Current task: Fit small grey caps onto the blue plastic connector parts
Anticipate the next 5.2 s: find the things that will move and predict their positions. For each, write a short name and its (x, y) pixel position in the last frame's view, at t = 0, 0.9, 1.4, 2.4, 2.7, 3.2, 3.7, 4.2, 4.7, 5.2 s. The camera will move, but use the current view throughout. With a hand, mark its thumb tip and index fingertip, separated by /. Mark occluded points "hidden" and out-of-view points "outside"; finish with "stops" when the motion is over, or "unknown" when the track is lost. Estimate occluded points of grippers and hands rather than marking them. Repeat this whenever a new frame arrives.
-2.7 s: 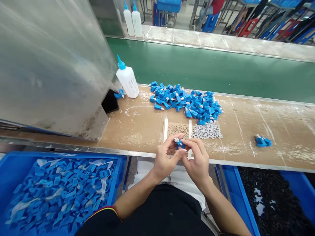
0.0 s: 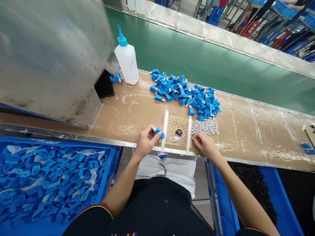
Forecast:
blue plastic connector: (159, 133) (160, 134) (167, 141) (171, 142) (178, 138) (229, 132) (262, 140) stops
blue plastic connector: hidden hidden hidden hidden (195, 112) (197, 113) (182, 114) (162, 129) (159, 129) (157, 129)
left hand: (163, 133)/(159, 134) (161, 133)/(158, 134) (166, 141)/(162, 134) (173, 145)/(174, 141) (183, 140)/(184, 133) (199, 117)/(201, 116) (185, 114)/(180, 119) (163, 128)/(158, 129) (160, 129)/(153, 128) (159, 129)/(158, 123)
right hand: (193, 138)/(193, 141) (176, 136)/(177, 140) (176, 139)/(177, 142) (176, 143)/(176, 148) (181, 142)/(179, 139) (230, 132)/(229, 133) (215, 136)/(214, 136) (209, 135)/(210, 139) (209, 138)/(210, 140) (193, 138)/(193, 141)

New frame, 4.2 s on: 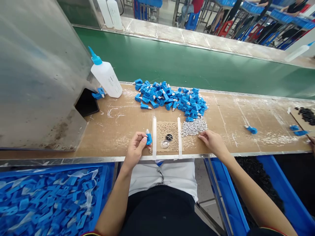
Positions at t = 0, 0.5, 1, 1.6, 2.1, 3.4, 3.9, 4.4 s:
blue plastic connector: (149, 138) (146, 138) (144, 139) (145, 140) (150, 145) (162, 156) (180, 148) hidden
left hand: (148, 137)/(146, 138) (146, 138)/(141, 137) (146, 138)/(146, 132) (149, 140)/(148, 136) (151, 146)/(152, 139) (163, 160)/(165, 147) (168, 144)/(171, 136) (142, 113)/(144, 110)
right hand: (199, 135)/(201, 138) (200, 137)/(200, 139) (184, 140)/(184, 144) (166, 141)/(169, 144) (164, 142)/(164, 146) (164, 156)/(161, 153) (182, 148)/(179, 145) (236, 124)/(236, 129)

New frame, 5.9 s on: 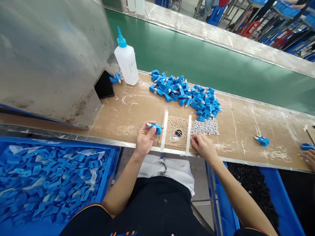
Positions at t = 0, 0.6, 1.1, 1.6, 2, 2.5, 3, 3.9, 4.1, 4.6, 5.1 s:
blue plastic connector: (156, 128) (157, 130) (158, 130) (158, 131) (170, 143) (176, 145) (181, 144) (257, 140) hidden hidden hidden
blue plastic connector: hidden hidden hidden hidden hidden hidden hidden hidden (163, 104) (160, 130) (159, 132)
left hand: (156, 128)/(154, 124) (158, 128)/(158, 125) (159, 129)/(159, 126) (159, 130)/(161, 125) (173, 147)/(170, 140) (178, 148)/(176, 143) (181, 146)/(180, 138) (170, 98)/(168, 99) (166, 105)/(164, 105) (164, 131)/(158, 126) (162, 133)/(158, 128)
right hand: (192, 138)/(192, 143) (191, 138)/(191, 142) (182, 139)/(182, 143) (177, 138)/(178, 143) (176, 143)/(175, 146) (181, 145)/(179, 149) (181, 146)/(182, 141) (251, 137)/(251, 138) (215, 139)/(213, 139) (207, 134)/(206, 137) (190, 142)/(190, 146)

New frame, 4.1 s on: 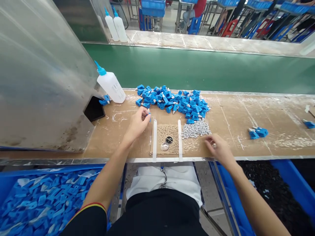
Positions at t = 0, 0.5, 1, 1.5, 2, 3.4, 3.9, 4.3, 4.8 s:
blue plastic connector: (148, 115) (148, 141) (147, 143) (147, 143) (147, 144) (161, 146) (228, 133) hidden hidden
left hand: (150, 115)/(149, 116) (150, 141)/(146, 137) (150, 143)/(147, 139) (149, 143)/(146, 139) (149, 145)/(147, 142) (165, 147)/(168, 142) (173, 112)/(175, 110) (167, 113)/(170, 114) (152, 142)/(147, 139)
right hand: (207, 139)/(205, 139) (199, 135)/(199, 138) (182, 147)/(183, 151) (170, 146)/(172, 150) (165, 146)/(167, 150) (165, 152)/(163, 150) (224, 132)/(227, 134) (209, 139)/(206, 138) (197, 139)/(197, 142)

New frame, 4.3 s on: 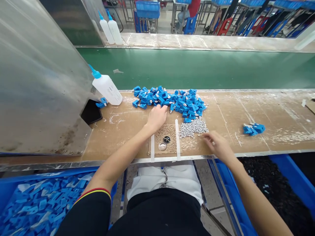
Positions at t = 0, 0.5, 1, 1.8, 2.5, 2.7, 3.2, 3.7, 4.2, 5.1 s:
blue plastic connector: hidden (146, 142) (147, 143) (149, 142) (151, 144) (155, 149) (159, 151) (158, 154) (161, 148) (252, 130)
left hand: (164, 113)/(166, 114) (149, 143)/(144, 139) (150, 145)/(146, 141) (150, 147)/(147, 142) (147, 146)/(146, 143) (148, 152)/(148, 148) (156, 157)/(155, 152) (157, 159)/(157, 153) (166, 150)/(168, 141) (185, 119)/(191, 121)
right hand: (206, 137)/(203, 137) (194, 138)/(195, 141) (198, 138)/(199, 141) (178, 143)/(179, 147) (161, 145)/(164, 149) (157, 149)/(157, 153) (157, 153)/(156, 156) (158, 155)/(156, 158) (164, 151)/(161, 148) (216, 133)/(216, 134)

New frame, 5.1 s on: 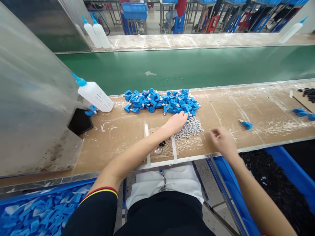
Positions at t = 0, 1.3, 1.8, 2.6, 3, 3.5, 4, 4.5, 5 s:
blue plastic connector: hidden (140, 152) (140, 153) (139, 154) (140, 155) (147, 160) (149, 161) (154, 154) (230, 125)
left hand: (179, 120)/(185, 121) (141, 152)/(141, 150) (142, 153)/(141, 152) (142, 155)/(141, 154) (141, 156)/(143, 151) (151, 163)/(153, 159) (153, 162)/(155, 158) (159, 156)/(161, 147) (139, 113)/(138, 109)
right hand: (211, 131)/(211, 132) (192, 140)/(195, 142) (176, 146)/(178, 149) (158, 149)/(161, 152) (153, 152)/(155, 155) (151, 160)/(151, 164) (154, 160)/(152, 165) (158, 158)/(155, 156) (227, 124)/(227, 126)

